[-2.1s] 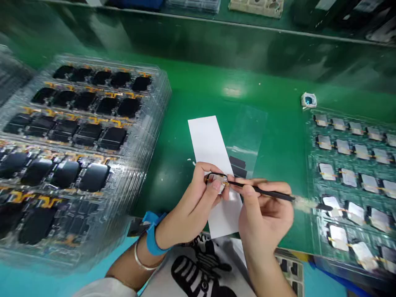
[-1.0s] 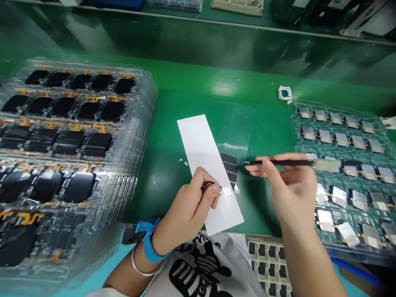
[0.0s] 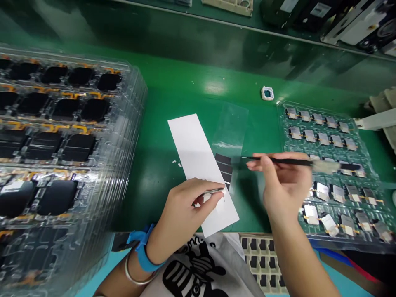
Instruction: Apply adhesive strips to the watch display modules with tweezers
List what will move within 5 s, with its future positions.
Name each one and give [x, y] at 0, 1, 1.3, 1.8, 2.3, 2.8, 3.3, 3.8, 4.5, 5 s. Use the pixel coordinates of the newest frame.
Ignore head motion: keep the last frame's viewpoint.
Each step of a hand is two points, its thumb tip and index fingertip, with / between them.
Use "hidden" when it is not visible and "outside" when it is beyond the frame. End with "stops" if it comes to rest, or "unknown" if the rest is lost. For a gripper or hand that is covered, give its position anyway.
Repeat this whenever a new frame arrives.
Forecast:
black tweezers with taped grip: [298, 163] [283, 212] [280, 213] [281, 217] [278, 216] [283, 197] [272, 196] [246, 234] [183, 206] [215, 225]
watch display module with orange flex cable: [212, 192] [209, 180] [209, 180] [209, 181] [209, 183] [208, 183] [200, 183] [174, 237] [24, 258] [20, 261]
left hand: [219, 191]/[224, 191] [211, 191]/[215, 156] [211, 191]/[214, 157] [208, 187]/[216, 157] [212, 192]/[216, 157] [209, 188]/[219, 162] [202, 187]/[217, 178] [165, 273]/[187, 236] outside [163, 264]/[160, 243]
right hand: [262, 156]/[275, 158] [232, 194]/[249, 198] [229, 195]/[247, 197] [230, 198]/[251, 201] [227, 197]/[242, 202] [244, 189]/[255, 188] [232, 193]/[229, 192] [197, 199]/[200, 208] [152, 208]/[155, 211] [144, 287]/[171, 246]

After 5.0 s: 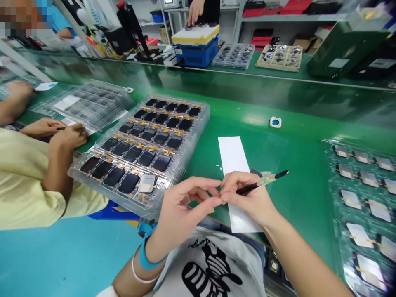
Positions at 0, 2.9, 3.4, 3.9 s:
black tweezers with taped grip: [255, 185] hidden [255, 200] [239, 210]
left hand: [222, 198]/[221, 188] [143, 214]/[145, 211] [107, 206]/[108, 202] [133, 182]/[143, 170]

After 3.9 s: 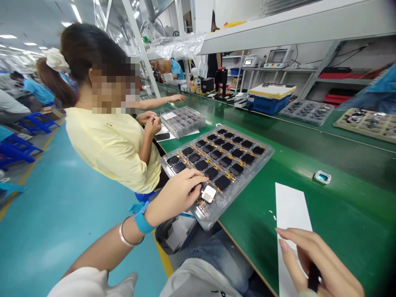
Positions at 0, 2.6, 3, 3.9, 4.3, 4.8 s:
black tweezers with taped grip: [314, 276] [308, 289] [344, 296] [293, 253] [294, 219] [325, 232]
watch display module with orange flex cable: hidden [197, 182] [219, 194] [275, 225] [266, 215] [273, 222]
white backing paper sheet: [295, 226] [302, 245] [312, 236] stops
left hand: [201, 188]/[210, 182] [206, 185]/[198, 181] unknown
right hand: [285, 243]/[279, 239] [299, 270]/[299, 257] [318, 270]/[320, 264] [295, 229]/[287, 225] [283, 213]/[280, 213] [287, 220]/[285, 229]

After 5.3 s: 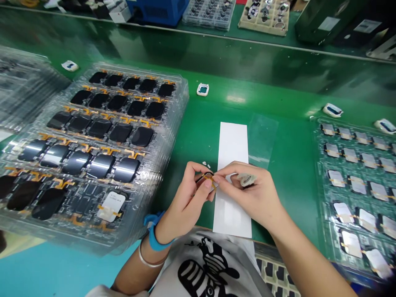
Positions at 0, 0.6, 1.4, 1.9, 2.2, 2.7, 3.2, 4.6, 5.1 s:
black tweezers with taped grip: [244, 181] [293, 180] [299, 200] [294, 204] [294, 204] [319, 196] [331, 185] [356, 193] [354, 193]
watch display module with orange flex cable: [206, 181] [218, 201] [221, 188] [225, 187] [226, 187] [225, 190] [242, 195] [250, 192] [247, 193]
left hand: [209, 179]/[209, 178] [220, 201]/[225, 196] [219, 182]/[219, 181] [222, 181]/[224, 180] [222, 181]/[224, 181] [234, 185]/[225, 183] [242, 198]/[247, 193] [259, 190]/[266, 191] [255, 188]/[267, 193]
right hand: [216, 181]/[214, 181] [271, 174]/[252, 182] [269, 188]/[279, 192] [264, 190]/[275, 196] [264, 191]/[274, 196] [289, 184]/[299, 187] [293, 182]/[301, 181] [313, 176]/[322, 180] [312, 178]/[321, 181]

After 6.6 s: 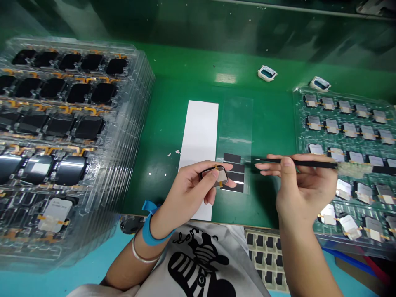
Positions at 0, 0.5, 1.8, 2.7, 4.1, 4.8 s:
black tweezers with taped grip: [325, 165] [325, 198] [320, 212] [282, 204] [267, 196] [302, 182]
watch display module with orange flex cable: [215, 174] [214, 171] [201, 176] [200, 164] [201, 161] [196, 164]
left hand: [220, 168]/[233, 168] [223, 166]/[223, 163] [219, 175]/[233, 163] [205, 173]/[209, 133] [202, 167]/[208, 133] [201, 164]/[213, 146]
right hand: [283, 155]/[295, 158] [271, 176]/[274, 172] [242, 189]/[270, 194] [234, 179]/[255, 185] [223, 176]/[242, 182] [240, 168]/[238, 168]

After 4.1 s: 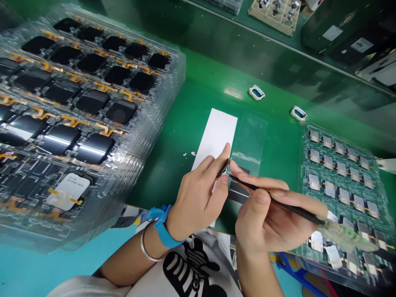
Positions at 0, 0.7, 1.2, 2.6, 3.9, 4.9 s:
black tweezers with taped grip: [303, 214] [334, 207] [244, 213] [251, 199] [236, 199] [236, 199]
left hand: [225, 174]/[234, 144] [228, 172]/[240, 157] [226, 172]/[226, 170] [225, 169]/[222, 168] [225, 174]/[225, 170] [224, 173]/[224, 171]
right hand: [252, 187]/[279, 197] [268, 183]/[270, 183] [238, 181]/[237, 176] [241, 177]/[239, 175] [236, 174]/[232, 175] [233, 173]/[231, 175]

